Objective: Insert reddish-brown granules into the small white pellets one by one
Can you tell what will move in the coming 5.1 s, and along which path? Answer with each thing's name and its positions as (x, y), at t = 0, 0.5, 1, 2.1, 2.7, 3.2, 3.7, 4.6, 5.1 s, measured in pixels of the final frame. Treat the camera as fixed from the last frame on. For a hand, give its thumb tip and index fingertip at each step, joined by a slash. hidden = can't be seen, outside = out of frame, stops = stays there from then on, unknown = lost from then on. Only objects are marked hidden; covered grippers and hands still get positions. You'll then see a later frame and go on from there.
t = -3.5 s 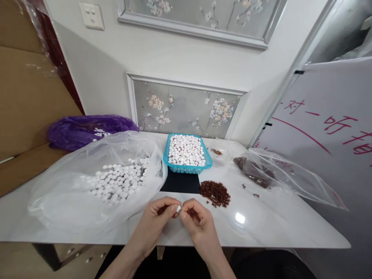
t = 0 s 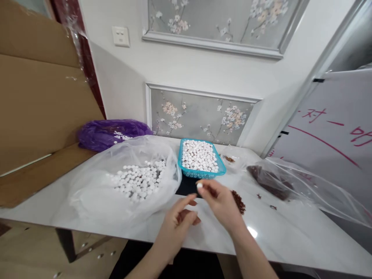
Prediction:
small white pellet: hidden hidden hidden (192, 206) (194, 208) (195, 212) (197, 212) (198, 215) (196, 210)
left hand: (194, 212)/(199, 201) (150, 192)/(155, 193) (152, 193)/(155, 197) (192, 202)/(194, 207) (193, 202)/(197, 212) (197, 207)/(201, 212) (196, 206)/(192, 202) (197, 210)/(193, 205) (194, 206)/(194, 204)
right hand: (200, 186)/(197, 185) (223, 183)/(219, 187) (226, 205)/(220, 209) (200, 208)/(200, 213) (199, 208)/(200, 216) (198, 210)/(200, 216) (201, 215)/(191, 209) (199, 215)/(191, 217) (198, 213)/(190, 207)

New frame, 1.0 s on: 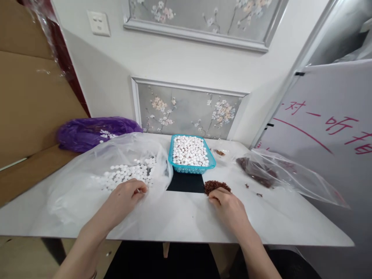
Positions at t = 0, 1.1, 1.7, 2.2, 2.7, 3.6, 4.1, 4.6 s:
small white pellet: hidden (182, 202) (183, 204) (185, 207) (186, 207) (188, 211) (186, 206) hidden
left hand: (141, 193)/(145, 197) (181, 199)/(184, 203) (183, 198)/(187, 208) (187, 203)/(191, 208) (185, 202)/(182, 198) (187, 206)/(183, 201) (184, 202)/(184, 200) (143, 186)/(151, 182)
right hand: (216, 198)/(211, 203) (190, 203)/(190, 208) (188, 204)/(190, 212) (188, 206)/(190, 212) (190, 210)/(181, 205) (189, 210)/(181, 213) (188, 209)/(180, 204) (207, 161)/(200, 155)

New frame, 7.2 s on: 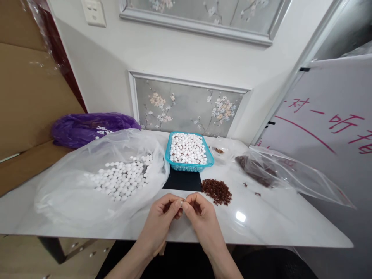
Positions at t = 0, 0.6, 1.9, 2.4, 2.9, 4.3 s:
left hand: (183, 201)/(185, 209) (183, 203)/(179, 195) (180, 202)/(179, 196) (129, 184)/(140, 180) (136, 187)/(142, 188) (183, 201)/(186, 206)
right hand: (183, 203)/(186, 208) (186, 210)/(176, 207) (184, 207)/(175, 209) (197, 156)/(195, 148) (222, 196)/(216, 199) (190, 214)/(187, 216)

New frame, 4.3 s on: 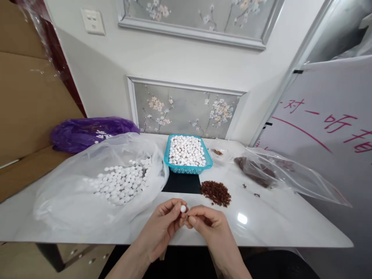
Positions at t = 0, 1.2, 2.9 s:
small white pellet: (183, 208) (185, 210) (190, 218)
left hand: (182, 203)/(186, 208) (185, 208)/(186, 209) (191, 214)/(185, 202)
right hand: (189, 217)/(187, 219) (190, 211)/(190, 220) (192, 218)/(181, 213)

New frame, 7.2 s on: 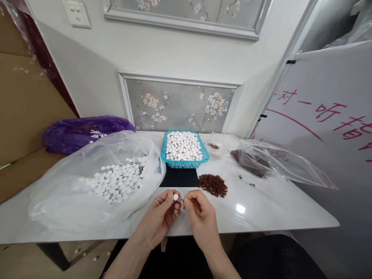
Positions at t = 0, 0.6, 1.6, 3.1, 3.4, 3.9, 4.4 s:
small white pellet: (176, 197) (177, 200) (178, 201) (183, 202) (183, 203) hidden hidden
left hand: (175, 193)/(179, 199) (176, 196)/(180, 201) (177, 196)/(180, 194) (182, 198)/(181, 195) (182, 199)/(181, 194) (165, 194)/(166, 185) (133, 186)/(139, 180)
right hand: (187, 198)/(186, 205) (185, 200)/(183, 209) (186, 201)/(179, 195) (186, 203)/(177, 203) (186, 204)/(177, 205) (194, 159)/(189, 152) (226, 167)/(220, 165)

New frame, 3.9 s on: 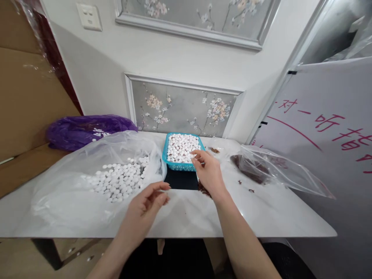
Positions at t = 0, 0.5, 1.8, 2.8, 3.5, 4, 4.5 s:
small white pellet: hidden (132, 187) (177, 199) (176, 202) (176, 203) stops
reddish-brown granule: hidden hidden (195, 206) (185, 207) (180, 206) (178, 207) hidden
left hand: (167, 195)/(167, 187) (134, 186)/(139, 181) (176, 201)/(178, 194) (176, 201)/(179, 197) (175, 201)/(177, 200) (175, 201)/(176, 204) (176, 204)/(176, 207)
right hand: (195, 162)/(190, 155) (226, 172)/(221, 170) (199, 208)/(199, 206) (188, 207)/(188, 207) (183, 204)/(183, 213) (181, 205)/(181, 213) (179, 206)/(180, 211)

